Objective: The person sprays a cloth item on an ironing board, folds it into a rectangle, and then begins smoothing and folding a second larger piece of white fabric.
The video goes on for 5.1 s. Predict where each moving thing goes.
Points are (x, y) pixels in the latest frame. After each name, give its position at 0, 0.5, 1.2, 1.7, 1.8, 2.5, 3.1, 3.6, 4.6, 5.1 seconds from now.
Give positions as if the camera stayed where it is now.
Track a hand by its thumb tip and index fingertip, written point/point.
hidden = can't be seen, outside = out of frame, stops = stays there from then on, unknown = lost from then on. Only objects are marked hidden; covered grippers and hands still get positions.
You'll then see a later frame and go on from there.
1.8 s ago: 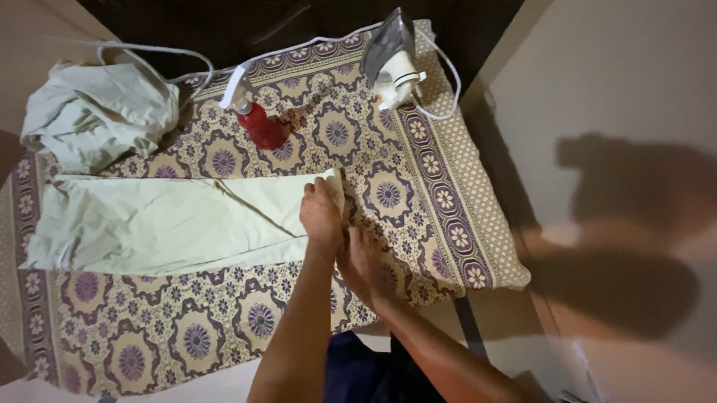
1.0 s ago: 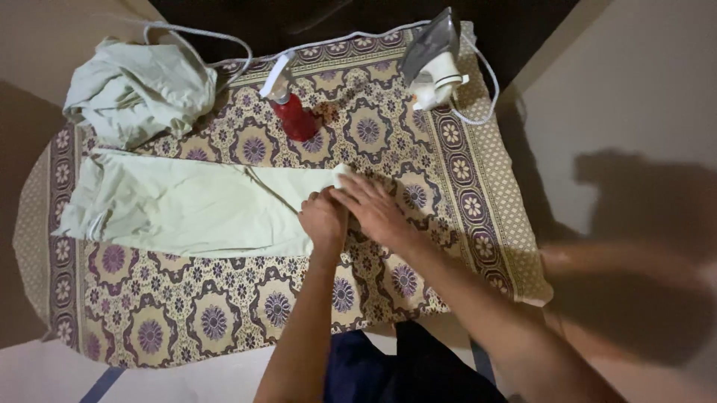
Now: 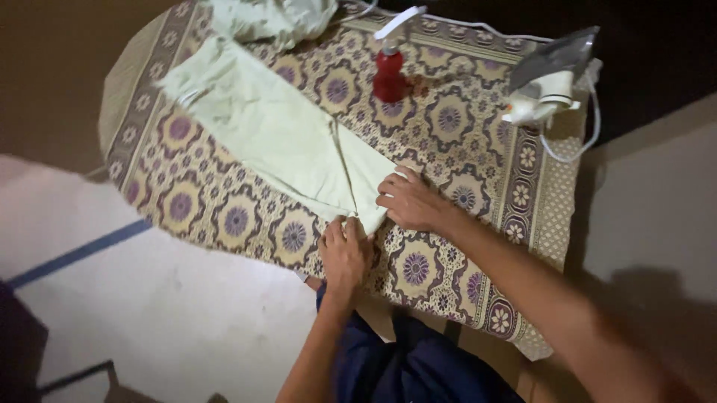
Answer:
pale green trousers: (280, 140) (301, 174) (301, 172) (300, 179) (304, 188) (299, 184) (294, 173) (290, 164) (278, 175) (278, 167)
left hand: (370, 236)/(351, 216) (365, 284)/(355, 272) (372, 276)/(348, 257) (346, 256)/(343, 254) (349, 265)/(341, 263) (353, 266)/(340, 253) (334, 232)/(330, 238) (324, 219)/(314, 216) (316, 221)/(302, 215) (303, 197)/(295, 202)
right hand: (390, 211)/(380, 203) (389, 260)/(377, 247) (357, 252)/(358, 245) (365, 247)/(363, 235) (363, 249)/(368, 241) (370, 260)/(364, 240) (344, 215)/(345, 202) (338, 215)/(337, 208) (314, 198)/(322, 195) (323, 206)/(312, 187)

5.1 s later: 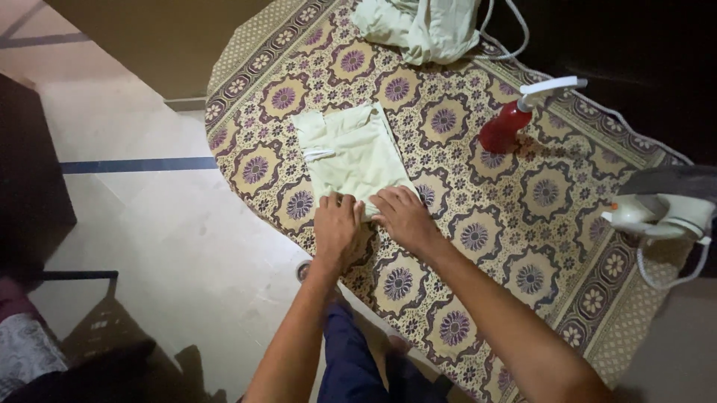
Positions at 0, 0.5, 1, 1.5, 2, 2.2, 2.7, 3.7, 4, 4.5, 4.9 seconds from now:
pale green trousers: (353, 165) (351, 211) (344, 199) (342, 178) (348, 177) (349, 178) (346, 180) (348, 170) (348, 178) (327, 113) (313, 4)
left hand: (362, 202)/(352, 202) (355, 252)/(349, 243) (342, 223)/(334, 219) (338, 190)/(329, 182) (323, 153)/(313, 149) (322, 150)/(321, 161) (320, 145)/(319, 159) (324, 143)/(322, 154) (326, 150)/(321, 157) (306, 85)/(299, 99) outside
right hand: (375, 217)/(374, 196) (366, 238)/(371, 242) (357, 234)/(358, 218) (343, 177)/(349, 166) (332, 145)/(345, 155) (330, 144)/(350, 160) (338, 147)/(351, 163) (338, 143)/(348, 155) (340, 149)/(351, 161) (312, 75)/(322, 81) outside

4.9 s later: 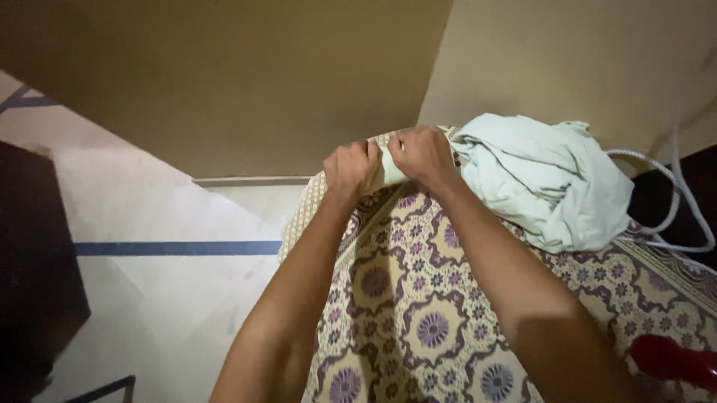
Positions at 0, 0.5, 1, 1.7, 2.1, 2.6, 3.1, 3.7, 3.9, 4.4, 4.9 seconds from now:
pale green long-sleeved shirt: (543, 179) (543, 179) (543, 179) (543, 179) (497, 246) (449, 391) outside outside outside outside outside
left hand: (370, 159)/(369, 148) (377, 140)/(359, 159) (364, 143)/(360, 165) (392, 300)/(376, 267) outside/(386, 352) outside outside outside outside outside outside
right hand: (393, 137)/(401, 144) (382, 143)/(402, 158) (380, 143)/(393, 151) (464, 195)/(504, 148) (467, 287)/(465, 268) outside outside outside outside outside outside

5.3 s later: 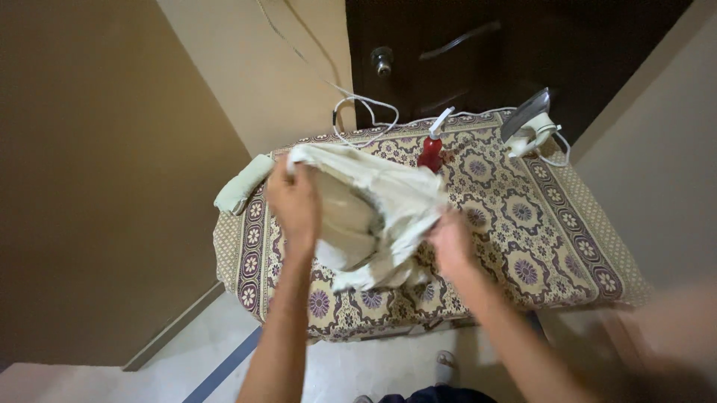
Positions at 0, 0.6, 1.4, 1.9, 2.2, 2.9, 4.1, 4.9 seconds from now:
pale green long-sleeved shirt: (367, 213) (389, 223) (362, 171) (360, 242) (362, 247) (369, 248) (395, 245) (402, 255)
left hand: (304, 164)/(305, 155) (325, 247)/(316, 241) (235, 228)/(214, 224) (380, 304)/(374, 282) (392, 296)/(387, 280) (402, 304)/(391, 296) (408, 273)/(407, 274) (338, 251)/(353, 252)
right hand: (436, 210)/(426, 205) (465, 140)/(467, 123) (541, 65)/(551, 57) (432, 251)/(427, 238) (403, 300)/(395, 275) (449, 257)/(437, 257) (428, 287)/(425, 274) (491, 257)/(489, 254)

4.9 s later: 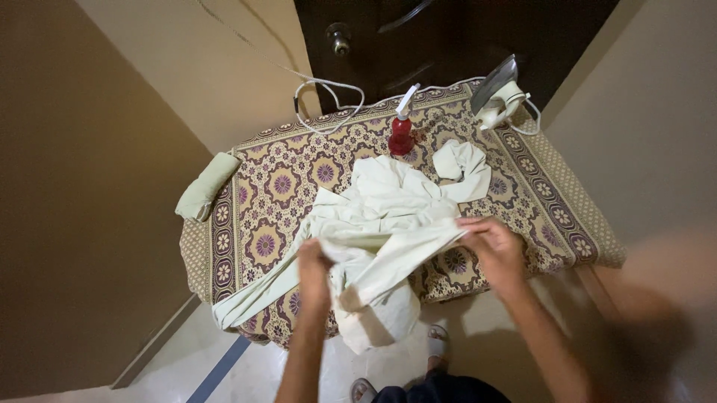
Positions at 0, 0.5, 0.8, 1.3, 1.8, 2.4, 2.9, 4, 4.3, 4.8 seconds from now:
pale green long-sleeved shirt: (375, 241) (376, 234) (395, 228) (396, 241) (406, 251) (415, 237) (416, 254) (428, 243) (427, 238) (422, 254)
left hand: (311, 243)/(328, 242) (438, 272)/(447, 271) (446, 257)/(424, 237) (455, 292)/(469, 277) (415, 228)/(406, 233) (413, 208)/(407, 216) (400, 209)/(402, 218) (383, 220)/(376, 212) (366, 218)/(361, 216) (377, 245)/(368, 245)
right hand: (464, 232)/(463, 230) (436, 259)/(436, 251) (430, 210)/(421, 201) (396, 213)/(385, 204) (407, 189)/(397, 180) (417, 180)/(408, 169) (410, 203)/(401, 193) (440, 183)/(431, 172) (444, 180)/(436, 169) (423, 189)/(416, 175)

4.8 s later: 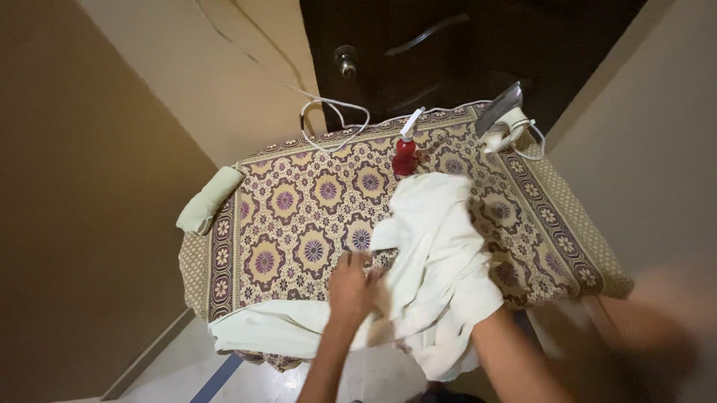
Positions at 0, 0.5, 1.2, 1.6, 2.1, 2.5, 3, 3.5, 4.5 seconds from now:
left hand: (382, 264)/(372, 264) (417, 284)/(413, 292) (428, 262)/(423, 280) (439, 256)/(433, 276) (451, 284)/(441, 295) (423, 231)/(414, 237) (415, 218)/(407, 222) (403, 227)/(396, 243) (364, 215)/(362, 196)
right hand: (428, 210)/(421, 197) (412, 212)/(405, 198) (401, 226)/(393, 212) (411, 218)/(404, 204) (408, 200)/(401, 185) (396, 216)/(388, 201) (396, 195)/(390, 180) (400, 180)/(393, 166) (390, 230)/(378, 218)

